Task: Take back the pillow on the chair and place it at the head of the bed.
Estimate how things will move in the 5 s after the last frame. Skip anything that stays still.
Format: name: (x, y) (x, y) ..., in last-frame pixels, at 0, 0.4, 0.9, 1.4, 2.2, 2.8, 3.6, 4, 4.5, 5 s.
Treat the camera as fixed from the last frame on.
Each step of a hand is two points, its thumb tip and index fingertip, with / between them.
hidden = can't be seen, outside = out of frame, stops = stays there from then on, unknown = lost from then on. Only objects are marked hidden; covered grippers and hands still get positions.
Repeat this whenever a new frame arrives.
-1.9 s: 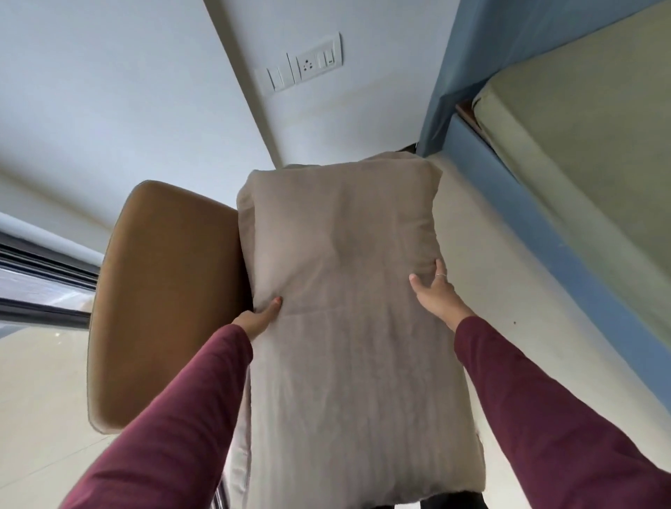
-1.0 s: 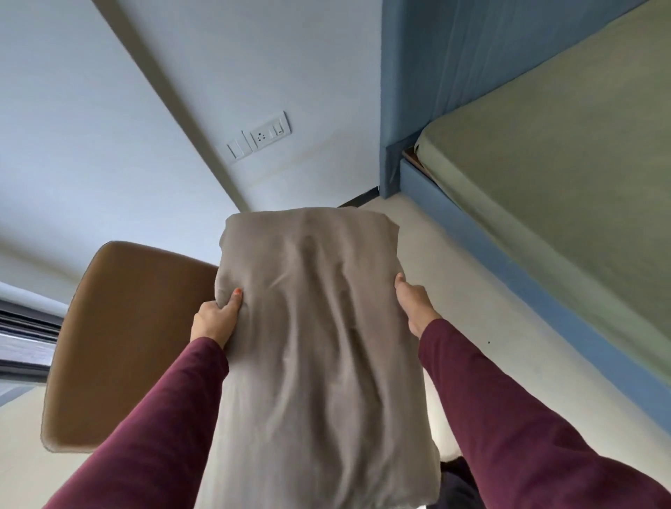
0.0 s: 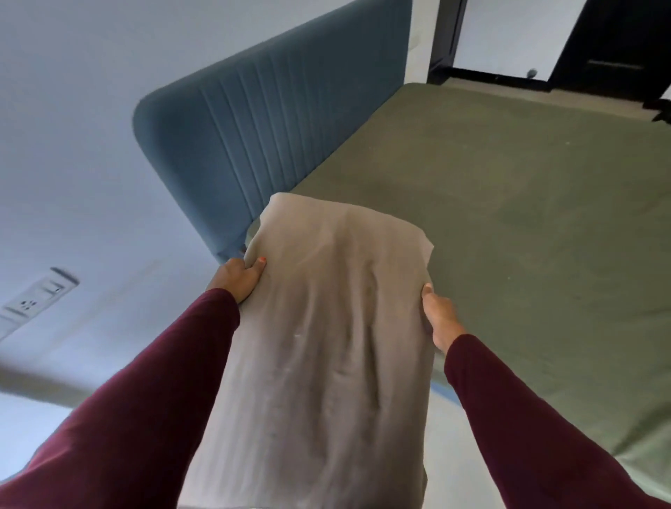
beige striped pillow: (330, 346) (330, 301) (322, 246) (331, 223) (340, 232) (338, 240) (340, 240) (341, 242) (349, 246) (354, 246)
left hand: (262, 257)/(250, 270) (257, 191)/(248, 208) (270, 137)/(261, 152) (294, 124)/(285, 138) (311, 138)/(305, 150) (295, 170)/(288, 178) (295, 176)/(284, 179) (339, 168)/(340, 158) (331, 147)/(322, 155) (335, 148)/(325, 145)
right hand: (424, 284)/(426, 300) (394, 225)/(397, 246) (377, 175)/(380, 196) (380, 158)/(378, 177) (379, 163)/(374, 177) (357, 183)/(368, 200) (355, 198)/(367, 210) (345, 170)/(359, 164) (387, 161)/(402, 166) (384, 162)/(403, 162)

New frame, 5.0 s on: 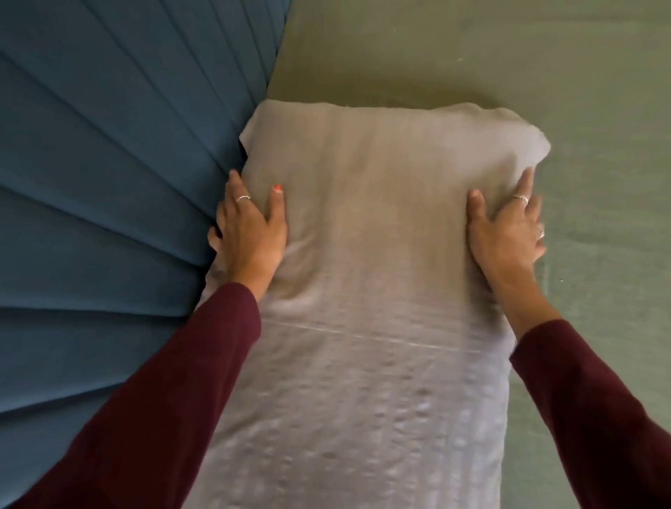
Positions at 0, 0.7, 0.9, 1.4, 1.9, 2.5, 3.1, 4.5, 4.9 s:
beige striped pillow: (377, 325) (364, 292) (360, 314) (360, 314) (360, 314) (360, 314) hidden hidden hidden
left hand: (279, 185)/(232, 171) (344, 300)/(334, 250) (380, 371)/(374, 297) unknown
right hand: (473, 190)/(534, 172) (365, 329)/(397, 279) (387, 408)/(443, 338) unknown

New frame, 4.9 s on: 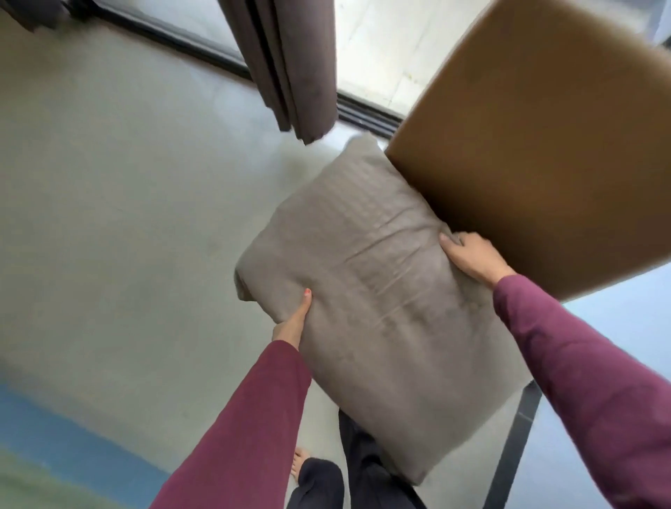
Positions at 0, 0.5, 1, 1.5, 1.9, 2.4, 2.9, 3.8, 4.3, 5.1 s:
beige striped pillow: (383, 304) (84, 272) outside outside outside outside outside outside outside outside
left hand: (309, 286)/(300, 316) outside outside outside unknown
right hand: (441, 237)/(447, 246) (181, 88)/(205, 134) outside outside outside outside outside outside outside unknown

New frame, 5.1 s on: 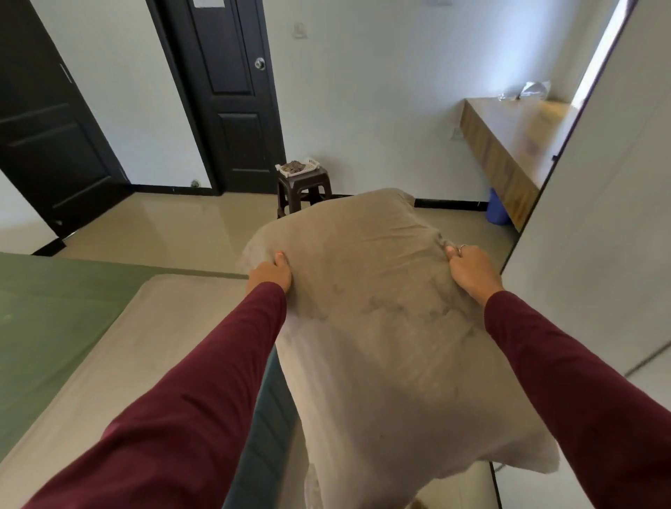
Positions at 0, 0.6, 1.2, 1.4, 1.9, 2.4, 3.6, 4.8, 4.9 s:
beige striped pillow: (388, 341) (378, 230) (329, 192) (315, 186) (267, 182) (194, 195) (38, 222) outside outside
left hand: (280, 254)/(272, 274) (305, 177)/(299, 197) (265, 149)/(262, 165) (255, 143)/(253, 158) (213, 143)/(214, 160) (130, 155)/(134, 172) outside outside outside
right hand: (450, 244)/(451, 262) (405, 148)/(406, 160) (340, 125)/(342, 135) (322, 121)/(325, 130) (262, 115)/(264, 123) (181, 128)/(186, 137) outside/(1, 155) outside outside

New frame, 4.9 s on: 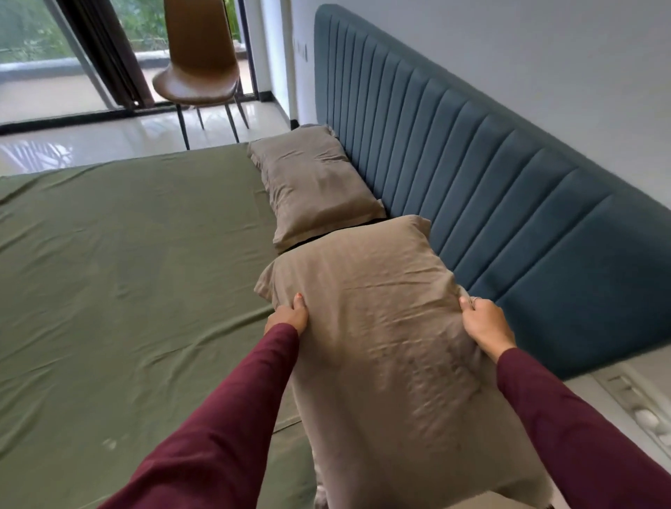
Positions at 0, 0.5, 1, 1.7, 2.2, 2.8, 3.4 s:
beige striped pillow: (393, 365) (391, 333) (381, 341) (388, 334) (392, 321) stops
left hand: (298, 295)/(284, 314) (329, 280)/(309, 292) (363, 335)/(339, 338) (335, 427)/(326, 405) outside/(293, 492) outside outside
right hand: (464, 296)/(462, 315) (443, 265)/(441, 278) (431, 300)/(441, 303) (387, 360)/(369, 347) (329, 507)/(329, 471) outside (405, 471)/(395, 456)

